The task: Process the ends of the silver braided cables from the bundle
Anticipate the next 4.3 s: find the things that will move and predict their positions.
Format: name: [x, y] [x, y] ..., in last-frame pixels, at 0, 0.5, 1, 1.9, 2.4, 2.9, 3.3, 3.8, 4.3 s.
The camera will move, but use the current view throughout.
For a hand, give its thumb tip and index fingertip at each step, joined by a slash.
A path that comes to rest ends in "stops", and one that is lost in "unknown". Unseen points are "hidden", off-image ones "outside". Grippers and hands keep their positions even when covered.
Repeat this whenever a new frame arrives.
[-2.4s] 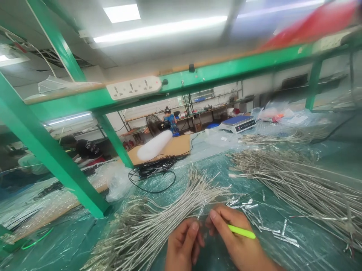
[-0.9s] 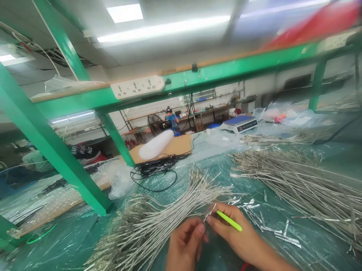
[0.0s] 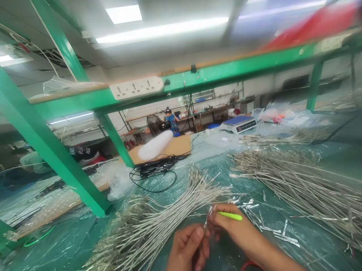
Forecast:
neon green tweezers: [228, 215] [227, 216] [230, 219] [231, 216] [230, 216] [228, 221] [230, 225] [234, 227] [230, 220]
silver braided cable: [205, 228] [206, 228] [212, 239] [209, 236] [204, 230] [204, 233] [207, 236] stops
left hand: [202, 228]/[211, 239] [203, 227]/[211, 241] [207, 236]/[215, 259] [210, 240]/[217, 259] [206, 235]/[213, 245] [208, 239]/[213, 243] [209, 241]/[209, 248] [204, 240]/[215, 258] [203, 242]/[213, 253]
right hand: [209, 215]/[212, 229] [208, 219]/[208, 226] [209, 228]/[213, 234] [207, 215]/[212, 226] [208, 213]/[210, 226] [207, 232]/[209, 235] [209, 237]/[215, 238] [209, 233]/[217, 239] [209, 219]/[215, 238]

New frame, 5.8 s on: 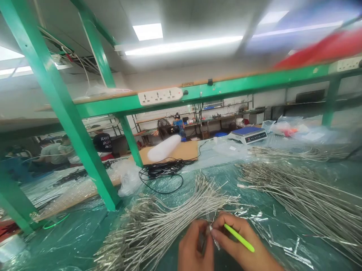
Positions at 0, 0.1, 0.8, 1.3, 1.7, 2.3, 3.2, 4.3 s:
neon green tweezers: [238, 236] [238, 238] [238, 229] [240, 227] [239, 231] [239, 231] [235, 229] [240, 247]
silver braided cable: [208, 232] [208, 233] [212, 226] [213, 227] [212, 227] [212, 229] [206, 227] [203, 225]
left hand: [210, 233]/[212, 233] [213, 234]/[216, 235] [211, 232]/[217, 224] [213, 232]/[221, 228] [213, 231]/[221, 227] [214, 233]/[222, 235] [207, 225]/[209, 223] [202, 226]/[208, 233]
right hand: [212, 232]/[218, 241] [213, 233]/[218, 241] [215, 226]/[220, 236] [216, 224]/[220, 238] [217, 230]/[219, 236] [218, 231]/[222, 236] [214, 236]/[221, 244] [224, 226]/[214, 218]

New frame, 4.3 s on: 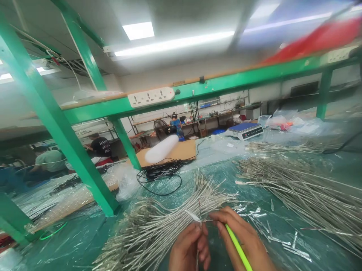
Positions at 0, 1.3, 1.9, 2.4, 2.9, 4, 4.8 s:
neon green tweezers: [238, 247] [243, 249] [211, 256] stops
red-handled scissors: hidden hidden hidden outside [230, 244] [231, 236] [232, 236]
silver braided cable: [200, 227] [196, 232] [191, 243] [200, 232] [201, 236] [202, 233] [202, 231]
left hand: [200, 227]/[206, 235] [194, 235]/[198, 243] [194, 223]/[200, 226] [199, 229]/[205, 230] [200, 230]/[208, 234] [200, 230]/[208, 234] [204, 227]/[206, 245]
right hand: [222, 226]/[211, 219] [217, 239]/[212, 248] [242, 268]/[238, 268] outside [226, 237]/[235, 234] [230, 227]/[233, 227] [231, 226]/[234, 228]

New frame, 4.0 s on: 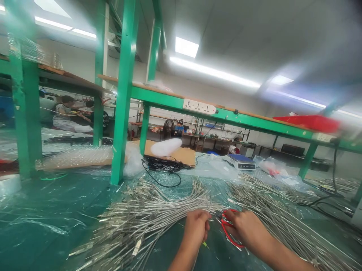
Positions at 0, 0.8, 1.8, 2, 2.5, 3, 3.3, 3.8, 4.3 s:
red-handled scissors: [228, 227] [230, 227] [238, 257] [244, 253] stops
silver braided cable: [208, 217] [209, 216] [210, 214] [210, 213] [207, 212] [206, 211] [204, 210] [210, 209] [216, 213]
left hand: [207, 214]/[212, 219] [210, 213]/[210, 225] [210, 210]/[212, 218] [210, 211]/[211, 218] [206, 208]/[207, 215] [207, 211]/[206, 215] [205, 204]/[205, 210] [212, 208]/[211, 211] [218, 214]/[213, 217]
right hand: [228, 222]/[230, 222] [229, 221]/[231, 223] [243, 254]/[243, 265] [225, 224]/[222, 223] [210, 209]/[211, 217] [212, 209]/[211, 217] [217, 211]/[219, 220] [224, 214]/[227, 222] [220, 203]/[220, 219]

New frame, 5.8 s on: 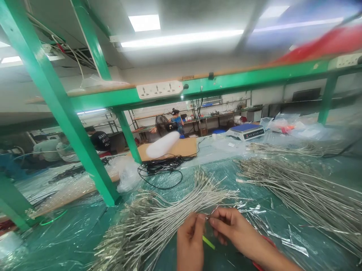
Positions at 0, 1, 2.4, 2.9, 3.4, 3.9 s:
red-handled scissors: [260, 257] [254, 254] [212, 226] stops
silver braided cable: [206, 218] [199, 216] [197, 212] stops
left hand: [205, 214]/[207, 233] [200, 213]/[203, 219] [197, 210]/[202, 217] [199, 212]/[203, 220] [200, 212]/[203, 214] [200, 212]/[202, 213]
right hand: [208, 219]/[213, 231] [278, 260]/[264, 259] [216, 222]/[214, 222] [214, 222]/[214, 222] stops

